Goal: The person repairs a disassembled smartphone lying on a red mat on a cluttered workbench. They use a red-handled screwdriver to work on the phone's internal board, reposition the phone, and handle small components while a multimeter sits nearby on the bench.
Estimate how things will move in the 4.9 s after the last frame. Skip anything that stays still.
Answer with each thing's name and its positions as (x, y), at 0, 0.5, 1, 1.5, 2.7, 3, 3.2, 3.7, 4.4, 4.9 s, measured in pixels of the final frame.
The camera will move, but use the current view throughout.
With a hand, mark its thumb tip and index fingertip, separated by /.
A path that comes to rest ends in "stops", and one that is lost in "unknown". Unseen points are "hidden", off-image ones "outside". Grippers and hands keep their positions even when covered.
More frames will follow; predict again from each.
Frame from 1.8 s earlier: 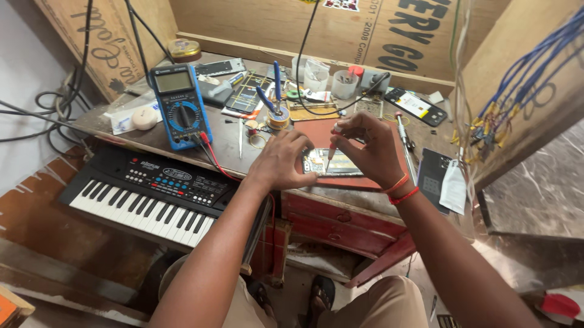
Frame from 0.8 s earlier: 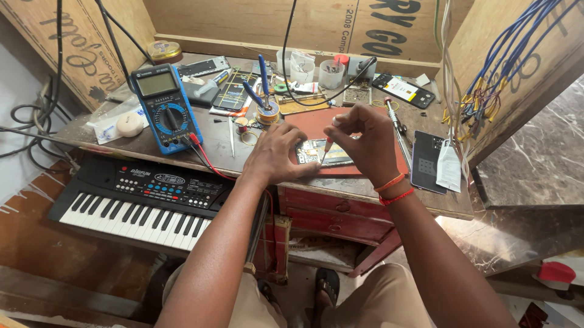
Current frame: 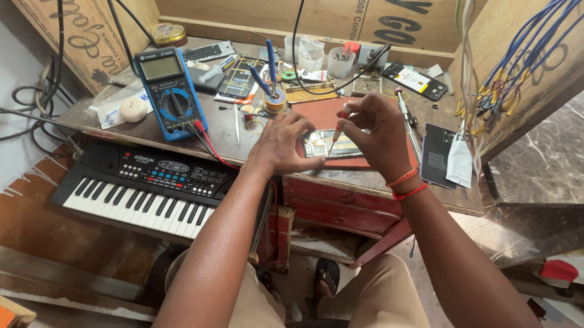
right hand: (339, 121)/(353, 114) (336, 123)/(353, 116) (334, 118)/(359, 113) (335, 121)/(345, 106) (332, 131)/(347, 108) (336, 134)/(347, 111) (334, 129)/(348, 106) (338, 125)/(350, 103) (334, 132)/(348, 108) (343, 127)/(357, 107)

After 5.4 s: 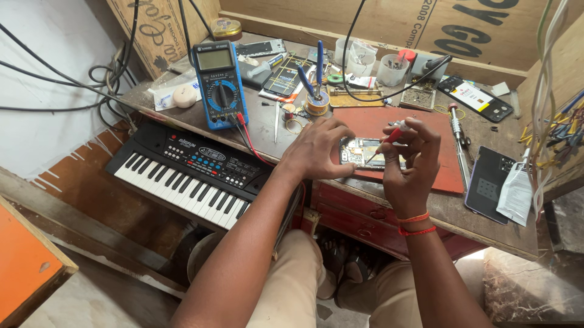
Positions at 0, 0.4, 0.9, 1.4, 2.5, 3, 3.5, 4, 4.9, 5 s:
red-handled screwdriver: (387, 142) (386, 143) (387, 142) (385, 140) (390, 138) (394, 132) (380, 134) stops
right hand: (385, 142)/(407, 120) (384, 142)/(407, 121) (381, 141)/(405, 120) (378, 146)/(401, 121) (386, 140)/(414, 118) (390, 134)/(424, 119) (377, 137)/(406, 121) stops

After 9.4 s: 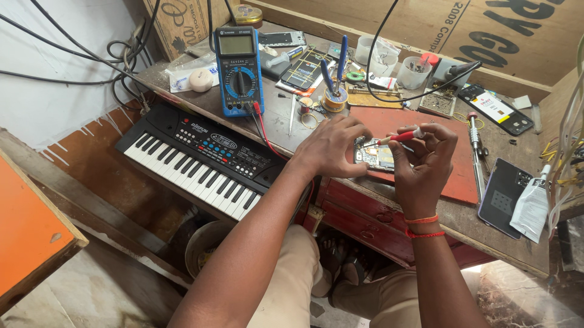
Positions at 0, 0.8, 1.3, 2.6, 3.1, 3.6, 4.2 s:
red-handled screwdriver: (394, 138) (406, 138) (393, 138) stops
left hand: (363, 167)/(367, 138) (351, 143)/(356, 140) (350, 142)/(357, 136) (350, 144)/(353, 140) (350, 143)/(353, 142) stops
right hand: (391, 141)/(422, 128) (401, 141)/(436, 130) (390, 141)/(419, 127) stops

